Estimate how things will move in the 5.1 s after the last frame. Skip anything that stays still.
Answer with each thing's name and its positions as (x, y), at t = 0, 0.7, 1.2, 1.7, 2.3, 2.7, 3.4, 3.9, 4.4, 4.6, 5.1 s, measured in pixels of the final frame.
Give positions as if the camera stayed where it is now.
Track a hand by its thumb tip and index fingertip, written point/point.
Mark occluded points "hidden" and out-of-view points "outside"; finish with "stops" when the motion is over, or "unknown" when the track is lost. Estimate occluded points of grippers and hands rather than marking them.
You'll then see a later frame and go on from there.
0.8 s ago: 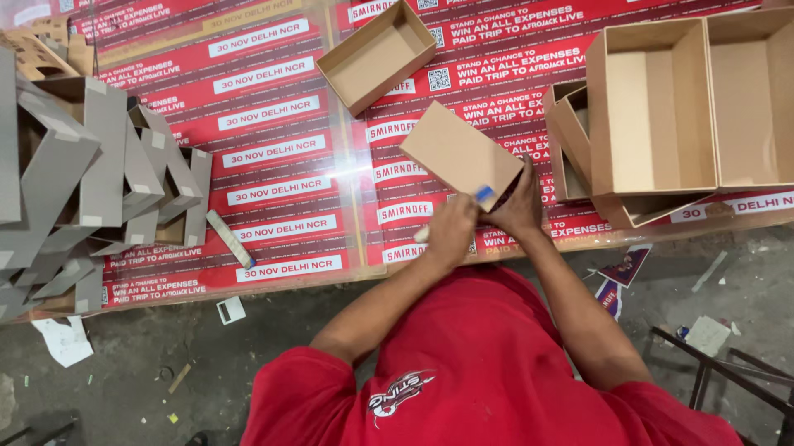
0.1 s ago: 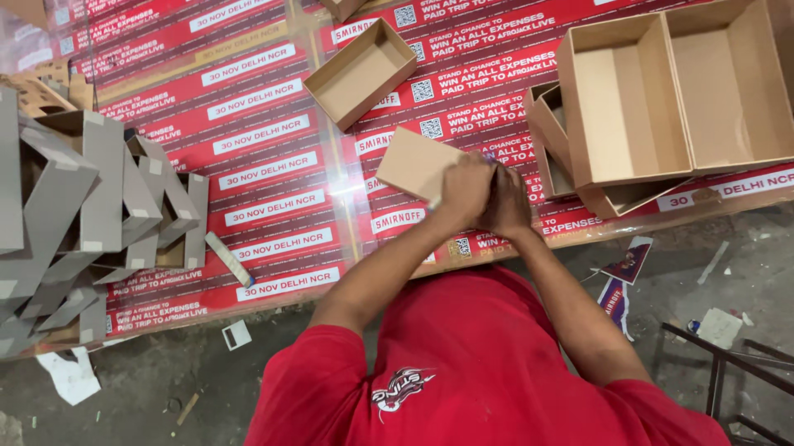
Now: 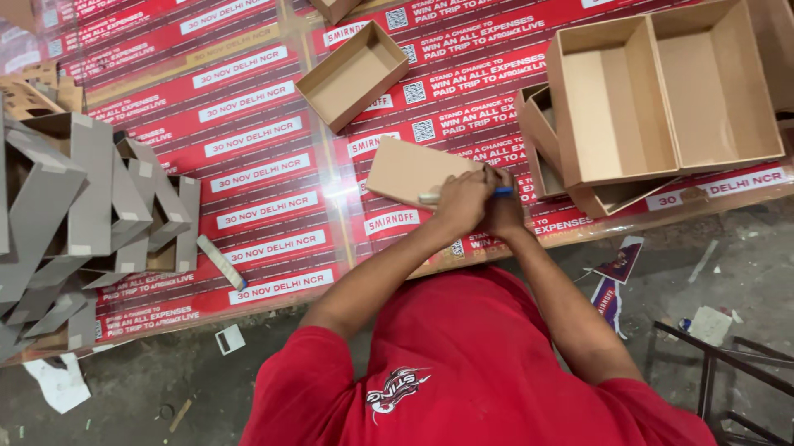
brown cardboard box: (424, 175) (424, 182) (414, 190) (419, 179) (625, 189) outside outside (754, 46) stops
brown cardboard box: (351, 76) (351, 76) (351, 76) (351, 76) (351, 76) (351, 76) (351, 76) (391, 93) (436, 175) (440, 185) (442, 185)
white marker with blue cap: (465, 195) (447, 190) (355, 146) (334, 219) (488, 172) (755, 36) (759, 23) (420, 119) (379, 165) (361, 137) (387, 137)
left hand: (482, 195)/(491, 181) (464, 213)/(474, 201) (361, 149)/(371, 137) (342, 227)/(352, 210) (526, 162)/(513, 161) (793, 31)/(766, 60) (787, 24)/(754, 53) (447, 100)/(436, 101) (410, 179)/(418, 162) (374, 127)/(358, 113) (406, 133)/(416, 122)
right hand: (460, 221)/(484, 161) (461, 224)/(484, 167) (454, 232)/(465, 166) (449, 222)/(474, 169) (717, 246)/(607, 234) outside outside outside (475, 219)/(474, 211) (478, 217)/(477, 221) (475, 232)/(470, 218)

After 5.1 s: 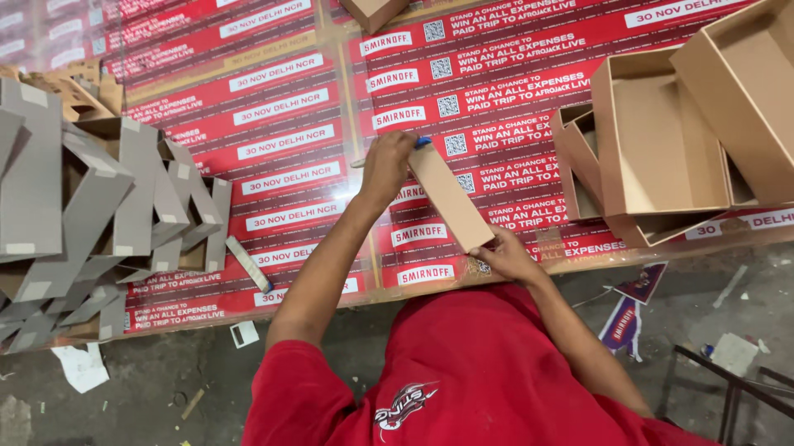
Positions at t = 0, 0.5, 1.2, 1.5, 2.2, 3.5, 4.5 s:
brown cardboard box: (448, 196) (449, 195) (442, 178) (433, 173) (442, 167) (437, 177) (443, 172)
white marker with blue cap: (390, 152) (448, 241) (453, 230) (417, 249) (401, 159) (377, 136) (390, 153)
left hand: (408, 150)/(418, 140) (477, 254)/(480, 249) (480, 236)/(483, 229) (410, 224)/(416, 218) (425, 163)/(439, 148) (404, 146)/(411, 132) (410, 148)/(414, 132)
right hand: (472, 249)/(468, 234) (480, 242)/(476, 228) (471, 240)/(472, 232) (463, 215)/(449, 200) (447, 219)/(443, 197) (456, 238)/(450, 225) (454, 230)/(452, 226)

